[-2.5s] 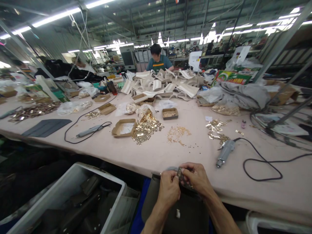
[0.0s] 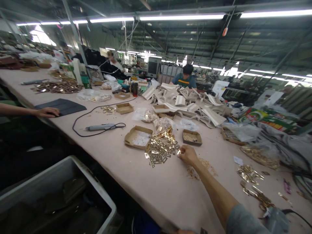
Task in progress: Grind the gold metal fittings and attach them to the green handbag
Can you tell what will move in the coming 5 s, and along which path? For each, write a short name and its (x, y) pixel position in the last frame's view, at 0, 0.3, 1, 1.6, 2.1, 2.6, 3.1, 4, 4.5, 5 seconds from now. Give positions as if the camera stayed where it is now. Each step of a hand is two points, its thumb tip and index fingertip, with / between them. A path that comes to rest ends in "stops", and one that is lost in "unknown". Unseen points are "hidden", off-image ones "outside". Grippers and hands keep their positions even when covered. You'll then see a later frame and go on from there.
gold metal fitting plate: (179, 153) (188, 164) outside outside outside outside outside outside outside outside
grey corded rotary tool: (271, 215) (271, 215) (271, 215) (271, 215) (271, 215) (271, 215) (271, 215) (271, 215) (277, 228) (284, 225)
right hand: (179, 155)/(180, 153) (191, 161)/(190, 164) outside outside outside outside outside outside (279, 232)/(286, 232) (285, 231)/(286, 226)

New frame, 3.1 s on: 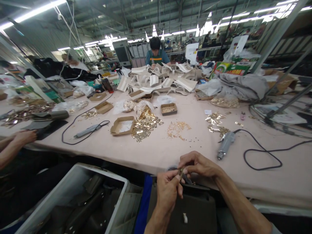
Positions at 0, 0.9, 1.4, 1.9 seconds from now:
dark green handbag: (186, 213) (185, 210) (191, 197) (189, 202)
gold metal fitting plate: (180, 172) (180, 172) (180, 169) (179, 163)
grey corded rotary tool: (226, 145) (226, 145) (226, 143) (229, 140)
left hand: (181, 173)/(186, 181) (182, 174)/(186, 182) (182, 171)/(184, 171) (181, 166)/(182, 166)
right hand: (185, 174)/(180, 172) (184, 173)/(179, 173) (219, 143)/(227, 143) (223, 141)/(226, 138)

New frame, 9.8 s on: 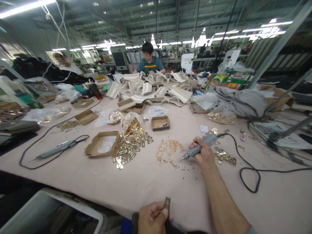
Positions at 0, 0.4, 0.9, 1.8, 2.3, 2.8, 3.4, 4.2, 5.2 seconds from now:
dark green handbag: hidden outside outside outside outside (141, 232) (140, 225) (139, 225) outside
grey corded rotary tool: (200, 147) (205, 174) (195, 188) (175, 187) (213, 157) (199, 147) (197, 146) (198, 146) (208, 171)
right hand: (196, 138)/(199, 140) (195, 163)/(200, 161) (181, 176)/(186, 173) (152, 196)/(159, 193) (205, 147)/(209, 146) (196, 138)/(199, 140) (194, 138)/(197, 140) (194, 138)/(198, 140) (199, 159)/(202, 157)

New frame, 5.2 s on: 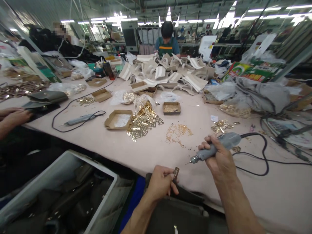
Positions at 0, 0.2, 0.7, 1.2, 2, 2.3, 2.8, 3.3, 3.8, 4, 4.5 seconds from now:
dark green handbag: (177, 215) (176, 223) (174, 227) (173, 227) (173, 229) stops
grey corded rotary tool: (216, 148) (209, 158) (201, 162) (201, 163) (205, 166) (206, 166) (205, 167) (206, 167) (208, 170) (208, 171) (210, 173)
left hand: (177, 175)/(180, 180) (177, 177)/(178, 178) (177, 178)/(178, 179) (176, 179)/(177, 181) (176, 181)/(179, 180) stops
right hand: (210, 137)/(212, 137) (200, 147)/(205, 147) (194, 150)/(197, 150) (193, 150)/(197, 151) (195, 154)/(202, 154) (196, 153)/(202, 154) (196, 154)/(202, 154) (196, 155)/(202, 155) (198, 157)/(204, 158) (197, 158)/(202, 158) (196, 160)/(202, 159)

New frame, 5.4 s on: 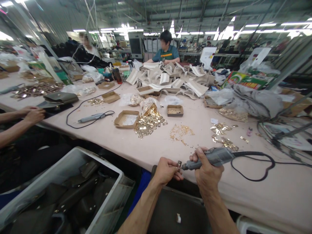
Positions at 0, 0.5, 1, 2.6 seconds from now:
dark green handbag: (179, 209) (179, 208) (179, 209) (186, 224)
gold metal fitting plate: (179, 165) (179, 166) hidden (184, 174)
grey corded rotary tool: (209, 159) (196, 154) (185, 155) (225, 160)
left hand: (182, 170)/(183, 171) (178, 171)/(183, 172) (180, 175)/(183, 174) (186, 174)/(185, 180)
right hand: (197, 149)/(202, 150) (181, 150)/(184, 148) (171, 161)/(175, 158) (219, 155)/(221, 158)

